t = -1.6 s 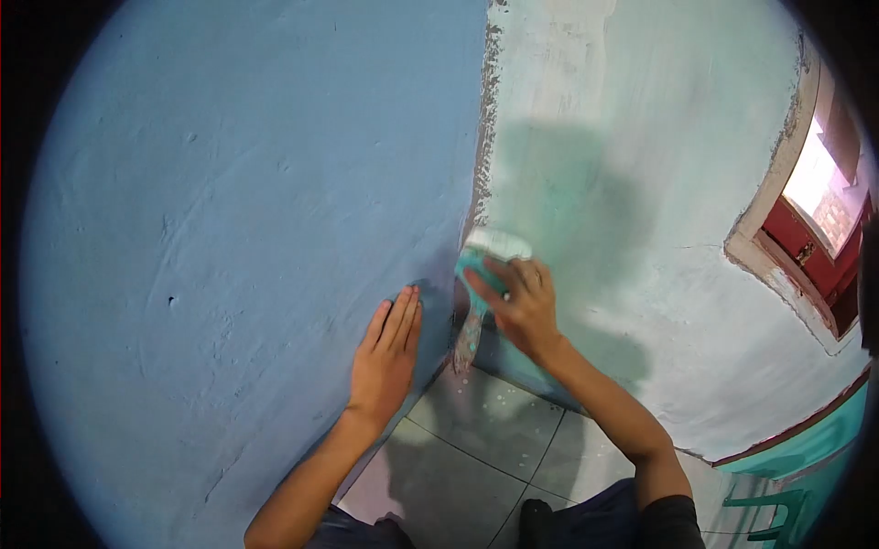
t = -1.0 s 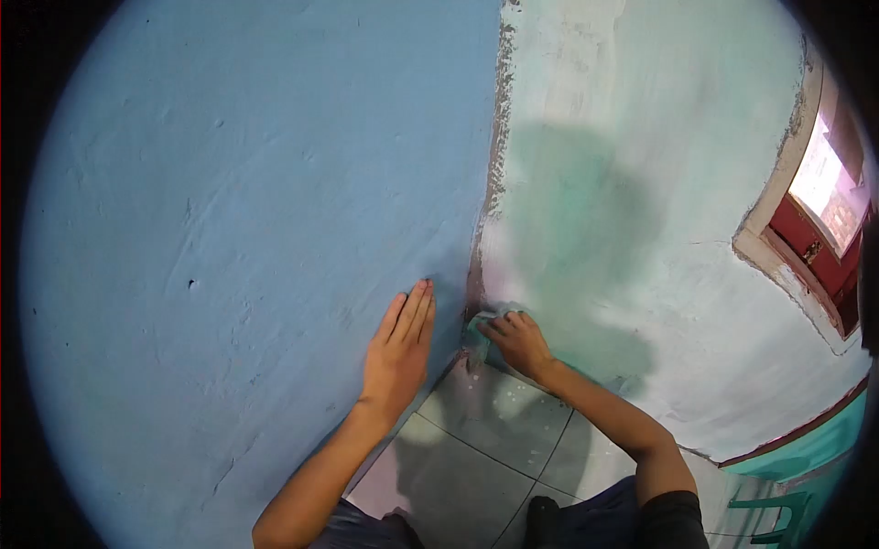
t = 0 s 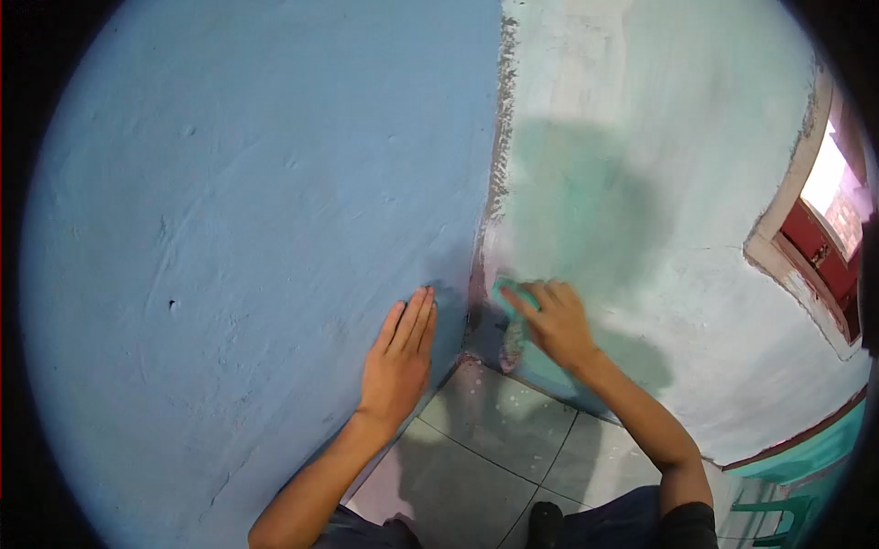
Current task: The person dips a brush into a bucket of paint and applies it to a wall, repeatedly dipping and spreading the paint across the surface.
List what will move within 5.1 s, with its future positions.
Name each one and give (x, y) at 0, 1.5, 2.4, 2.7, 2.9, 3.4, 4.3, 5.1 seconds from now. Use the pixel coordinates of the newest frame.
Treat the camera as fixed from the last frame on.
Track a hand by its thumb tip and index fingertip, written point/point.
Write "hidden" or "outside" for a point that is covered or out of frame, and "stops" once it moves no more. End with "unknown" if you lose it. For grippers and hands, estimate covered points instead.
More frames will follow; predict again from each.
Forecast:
paintbrush with teal handle: (514, 309) (511, 299) (560, 308) (528, 382) (549, 360) (545, 381) (552, 365) (561, 364)
left hand: (417, 346)/(424, 301) (432, 353)/(434, 314) (434, 356)/(434, 317) (437, 355)/(439, 316) (437, 355)/(440, 315) (441, 357)/(443, 316) stops
right hand: (527, 313)/(500, 290) (530, 304)/(504, 272) (573, 307)/(553, 279) (540, 385)/(520, 367) (566, 363)/(547, 339) (557, 379)/(537, 362) (555, 377)/(553, 346) (572, 372)/(563, 348)

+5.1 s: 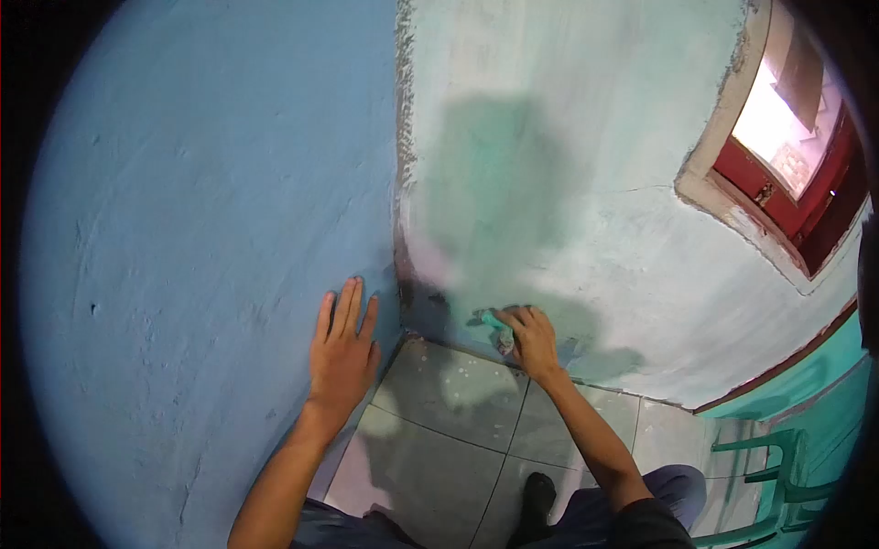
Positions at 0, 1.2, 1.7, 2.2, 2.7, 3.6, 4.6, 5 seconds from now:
paintbrush with teal handle: (500, 328) (526, 311) (582, 231) (520, 251) (467, 304) (509, 231) (447, 315) (431, 246)
left hand: (375, 341)/(372, 296) (398, 327)/(392, 287) (427, 327)/(428, 286) (404, 347)/(405, 311) (382, 330)/(381, 298) unknown
right hand: (514, 334)/(499, 311) (544, 304)/(525, 286) (596, 233)/(575, 199) (544, 257)/(514, 213) (487, 309)/(461, 284) (536, 222)/(503, 189) (465, 318)/(442, 296) (455, 242)/(429, 212)

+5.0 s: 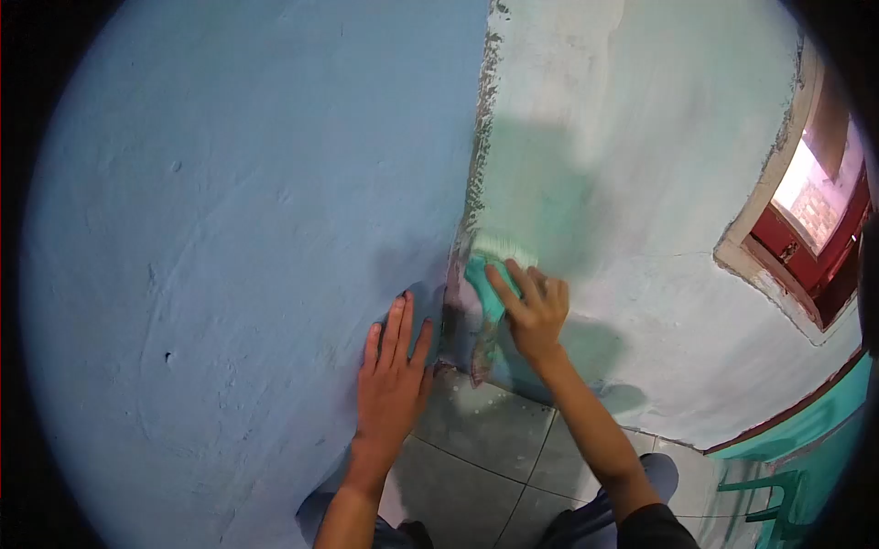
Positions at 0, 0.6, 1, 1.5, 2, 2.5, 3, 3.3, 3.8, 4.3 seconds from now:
paintbrush with teal handle: (490, 292) (509, 280) (476, 365) (502, 322) (540, 282) (505, 379) (529, 358) (535, 372) (546, 381) (612, 361)
right hand: (512, 290)/(492, 261) (529, 274)/(508, 241) (494, 366)/(476, 346) (523, 324)/(501, 298) (555, 280)/(534, 241) (524, 385)/(508, 364) (542, 353)/(531, 334) (544, 380)/(537, 355) (561, 374)/(547, 359) (626, 356)/(628, 336)

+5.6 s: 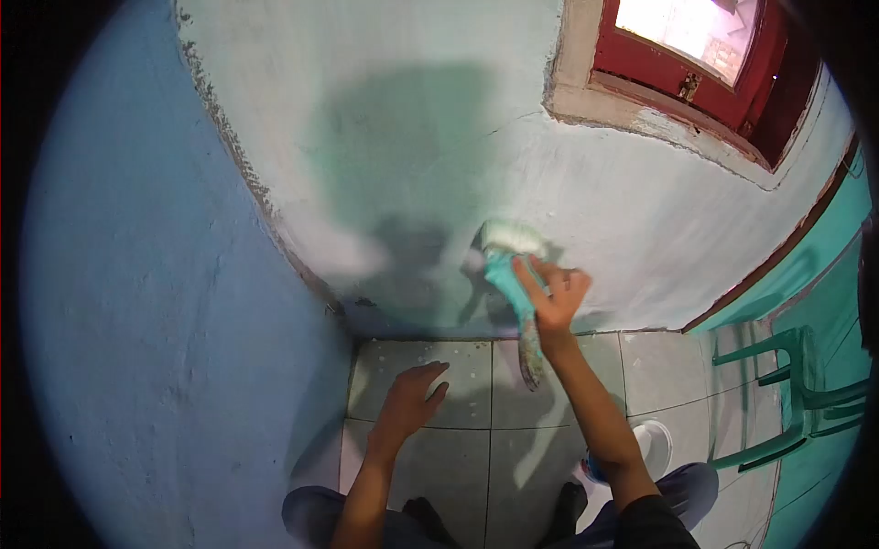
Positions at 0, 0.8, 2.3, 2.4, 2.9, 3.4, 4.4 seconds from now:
paintbrush with teal handle: (514, 287) (490, 332) (486, 335) (488, 329) (485, 336) (616, 392) (644, 468)
left hand: (447, 384)/(447, 364) (458, 375)/(458, 348) (415, 385)/(414, 362) (422, 384)/(422, 359) (428, 381)/(427, 356) (543, 381)/(547, 356) (608, 473)/(626, 439)
right hand: (522, 283)/(511, 257) (499, 321)/(487, 305) (494, 329)/(479, 314) (496, 322)/(480, 306) (496, 325)/(480, 310) (617, 390)/(608, 365) (639, 480)/(645, 466)

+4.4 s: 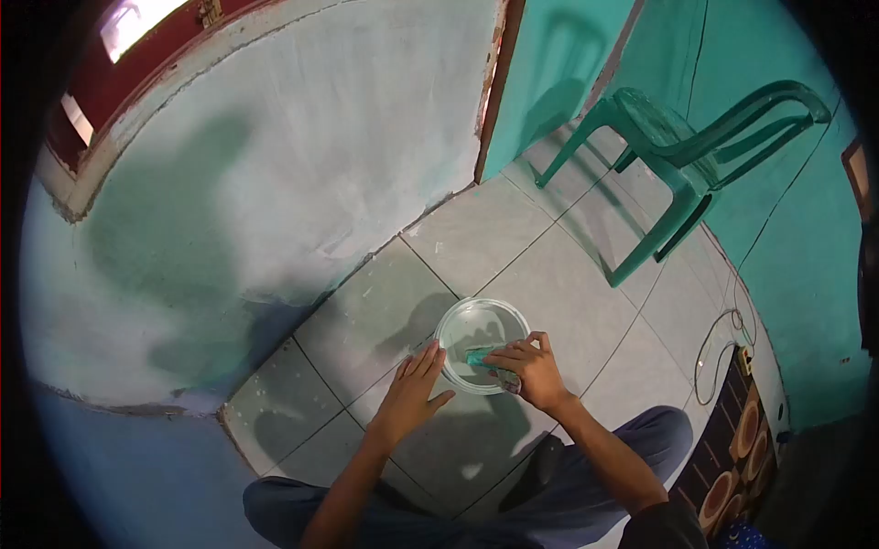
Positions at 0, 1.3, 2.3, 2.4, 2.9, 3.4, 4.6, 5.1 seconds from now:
paintbrush with teal handle: (489, 361) (486, 357) (499, 357) (497, 355) (502, 357) (501, 361) (503, 372) (502, 378)
left hand: (451, 392)/(441, 347) (455, 378)/(442, 343) stops
right hand: (495, 376)/(487, 360) (492, 368)/(485, 353) (507, 374)/(495, 358) (504, 374)/(494, 357) (508, 376)/(496, 360) (511, 377)/(498, 359) (518, 386)/(506, 375) (516, 389)/(502, 373)

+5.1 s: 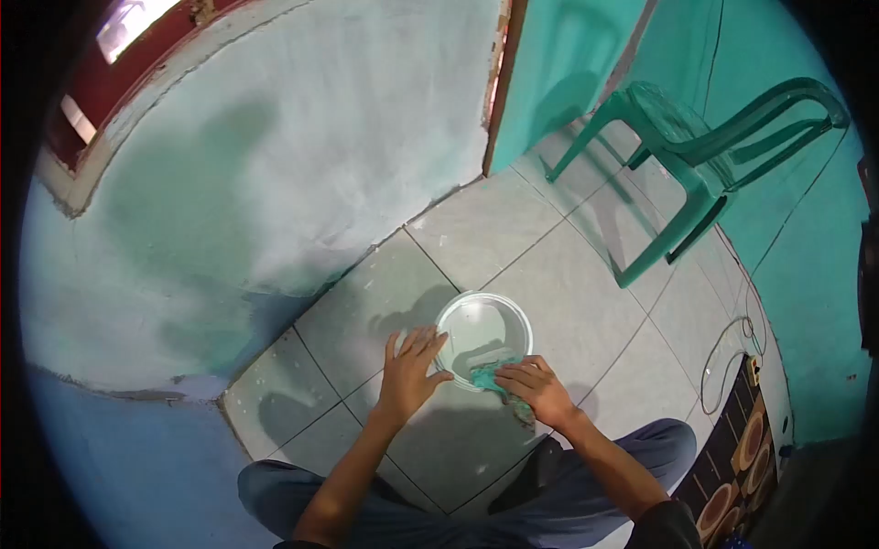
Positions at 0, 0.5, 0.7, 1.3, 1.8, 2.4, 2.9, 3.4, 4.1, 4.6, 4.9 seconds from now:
paintbrush with teal handle: (497, 379) (502, 375) (499, 368) (266, 353) (270, 329) (265, 326) (260, 326) (264, 327) (272, 326) (230, 311) (278, 328)
left hand: (452, 373)/(444, 330) (450, 373)/(440, 330) (442, 363)/(433, 326) (245, 395)/(236, 370) (245, 374)/(240, 348) (210, 365)/(204, 343) (179, 340)/(167, 316) (166, 326)/(152, 297) (188, 335)/(179, 308) (195, 337)/(186, 311) (197, 339)/(191, 315)
right hand: (512, 391)/(497, 374) (514, 393)/(495, 374) (512, 388)/(491, 372) (290, 354)/(253, 354) (287, 328)/(262, 331) (278, 325)/(258, 328) (275, 325)/(249, 327) (278, 329)/(255, 332) (282, 330)/(261, 329) (241, 313)/(219, 311) (288, 328)/(268, 328)

